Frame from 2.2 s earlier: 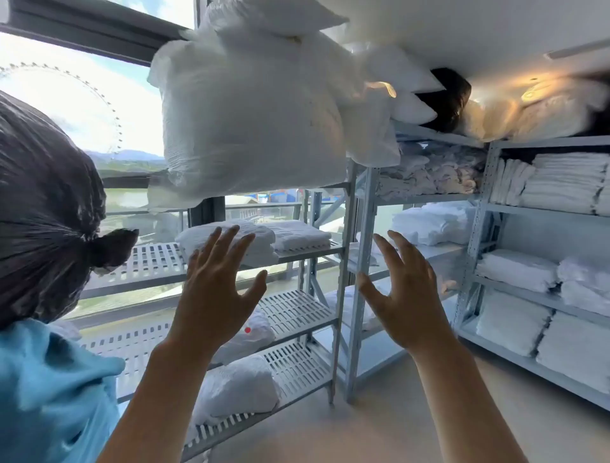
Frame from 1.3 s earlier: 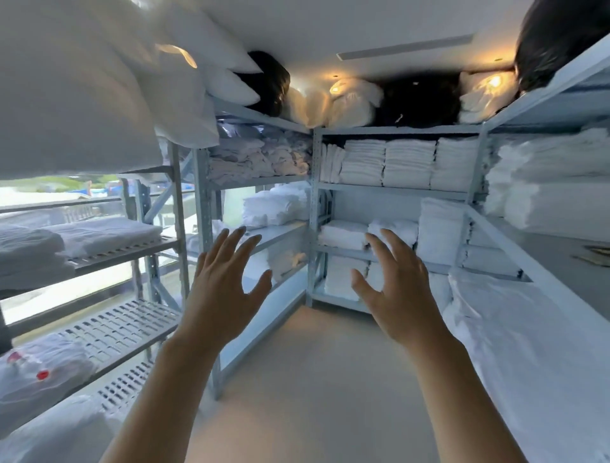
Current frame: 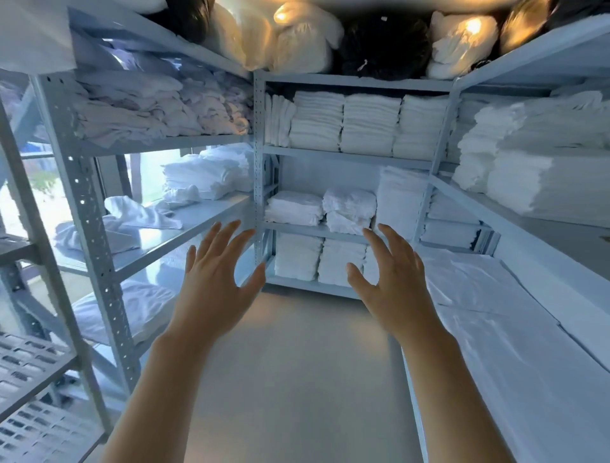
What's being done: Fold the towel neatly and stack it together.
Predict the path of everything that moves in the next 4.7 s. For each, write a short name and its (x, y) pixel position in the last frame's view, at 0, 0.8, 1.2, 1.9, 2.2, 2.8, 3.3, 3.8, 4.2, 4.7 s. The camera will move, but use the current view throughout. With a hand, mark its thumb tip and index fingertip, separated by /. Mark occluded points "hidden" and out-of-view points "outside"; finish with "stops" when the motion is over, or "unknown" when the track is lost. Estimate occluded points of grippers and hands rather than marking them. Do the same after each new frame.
left hand: (262, 264)/(252, 231) (309, 213)/(302, 198) (319, 202)/(312, 188) (282, 184)/(276, 176) (259, 178)/(254, 171) (233, 180)/(226, 174) (222, 176)/(214, 173) (191, 187)/(181, 182) (169, 197)/(157, 190) (174, 217)/(160, 210)
right hand: (351, 263)/(364, 230) (348, 215)/(355, 199) (352, 200)/(355, 188) (306, 183)/(307, 174) (280, 175)/(283, 167) (250, 174)/(250, 167) (233, 172)/(229, 165) (201, 181)/(194, 175) (178, 195)/(173, 189) (169, 207)/(164, 202)

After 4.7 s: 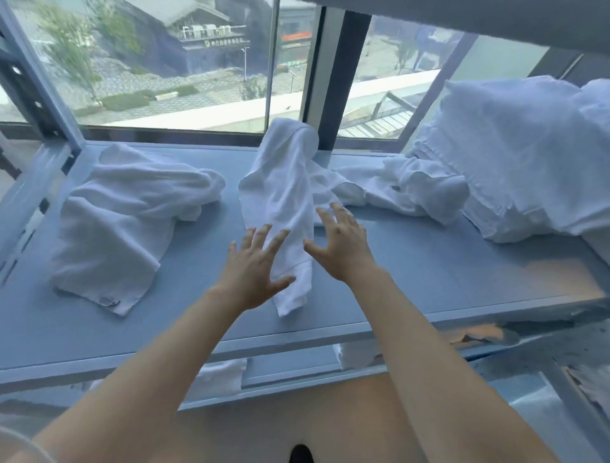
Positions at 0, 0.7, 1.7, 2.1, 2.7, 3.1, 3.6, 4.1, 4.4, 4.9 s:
white hand towel: (284, 199) (272, 231) (311, 294) (302, 298) (295, 267) (219, 202) (159, 261) (108, 253) stops
left hand: (293, 275)/(284, 228) (313, 314)/(297, 283) (324, 307)/(312, 252) (315, 340)/(311, 276) (274, 258)/(281, 238) (159, 195)/(158, 161) (100, 295)/(103, 241) (178, 249)/(169, 208) (287, 233)/(276, 201) (398, 226)/(392, 196)
right hand: (306, 239)/(320, 209) (280, 232)/(283, 193) (355, 305)/(347, 247) (341, 310)/(328, 248) (323, 263)/(321, 229) (222, 198)/(224, 157) (137, 275)/(124, 228) (178, 257)/(178, 204) (306, 227)/(312, 186) (422, 211)/(431, 178)

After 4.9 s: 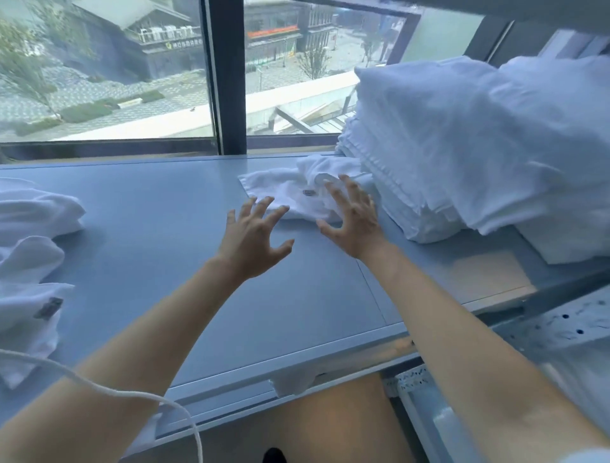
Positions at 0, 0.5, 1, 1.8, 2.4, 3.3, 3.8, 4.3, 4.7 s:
white hand towel: (305, 189) (308, 190) (280, 216) (224, 279) (253, 285) (248, 325) (220, 326) (223, 333) (267, 313)
left hand: (291, 242)/(285, 206) (304, 241)/(301, 215) (268, 277)/(266, 250) (156, 345)/(163, 326) (234, 347)/(242, 307) (209, 330)/(201, 299) (187, 299)/(162, 273) (224, 238)/(246, 225) (253, 303)/(246, 280)
right hand: (321, 221)/(328, 181) (329, 210)/(329, 181) (304, 242)/(299, 214) (323, 259)/(314, 238) (285, 267)/(289, 229) (232, 288)/(239, 256) (210, 277)/(218, 248) (273, 289)/(268, 262) (344, 311)/(347, 270)

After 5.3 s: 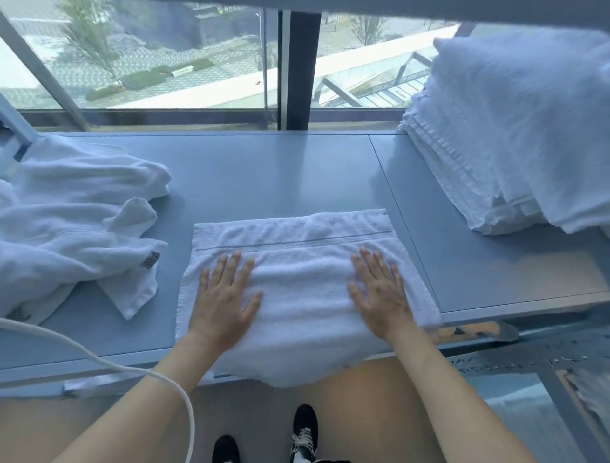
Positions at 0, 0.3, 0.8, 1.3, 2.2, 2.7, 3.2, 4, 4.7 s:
white hand towel: (303, 296) (303, 303) (306, 269) (308, 271) (313, 262) (313, 255) (315, 260) (315, 266) (319, 320)
left hand: (257, 291)/(249, 259) (259, 304)/(248, 270) (263, 225)/(250, 201) (276, 300)/(262, 271) (266, 260)/(256, 234) (266, 241)/(256, 217) (304, 309)/(297, 276) (271, 328)/(265, 295) (231, 370)/(218, 372)
right hand: (352, 283)/(356, 253) (355, 302)/(362, 269) (345, 221)/(350, 199) (347, 217)/(348, 197) (375, 251)/(372, 227) (355, 247)/(352, 222) (338, 288)/(329, 259) (376, 334)/(372, 286) (429, 334)/(415, 329)

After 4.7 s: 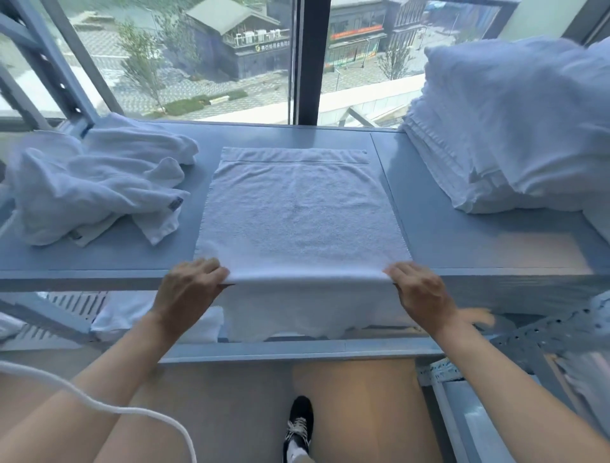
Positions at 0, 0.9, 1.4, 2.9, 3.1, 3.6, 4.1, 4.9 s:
white hand towel: (305, 253) (332, 451) (406, 405) (320, 263) (314, 268) (326, 270) (322, 241) (330, 228)
left hand: (229, 280)/(219, 281) (181, 411)/(180, 411) (277, 336)/(275, 337) (226, 251)/(248, 231) (275, 268)/(276, 252) (288, 269)/(277, 245) (288, 210)/(281, 192) (295, 230)/(289, 213)
right hand: (402, 279)/(390, 274) (537, 416)/(517, 402) (556, 356)/(541, 345) (407, 246)/(398, 230) (407, 241)/(398, 228) (372, 268)/(370, 243) (361, 209)/(360, 192) (381, 248)/(382, 224)

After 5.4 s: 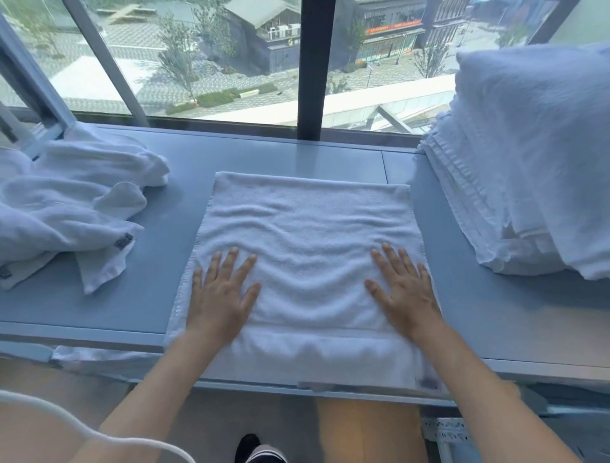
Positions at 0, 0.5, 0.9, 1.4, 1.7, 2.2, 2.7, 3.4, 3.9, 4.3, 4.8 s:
white hand towel: (310, 272) (316, 244) (312, 242) (314, 241) (312, 260) (312, 254) (315, 255) (313, 254) (312, 271) (311, 270) (312, 312)
left hand: (254, 282)/(250, 254) (264, 235)/(263, 216) (302, 315)/(306, 289) (206, 287)/(223, 272) (181, 299)/(202, 279) (203, 343)/(223, 317) (189, 344)/(206, 322) (256, 280)/(253, 253) (277, 271)/(270, 245) (262, 265)/(256, 236) (253, 357)/(245, 312)
right hand: (371, 279)/(376, 250) (373, 234)/(378, 210) (318, 315)/(316, 283) (423, 300)/(405, 280) (443, 311)/(423, 291) (434, 349)/(412, 320) (444, 375)/(413, 340) (368, 277)/(373, 249) (349, 269)/(352, 243) (372, 267)/(374, 240) (384, 352)/(386, 311)

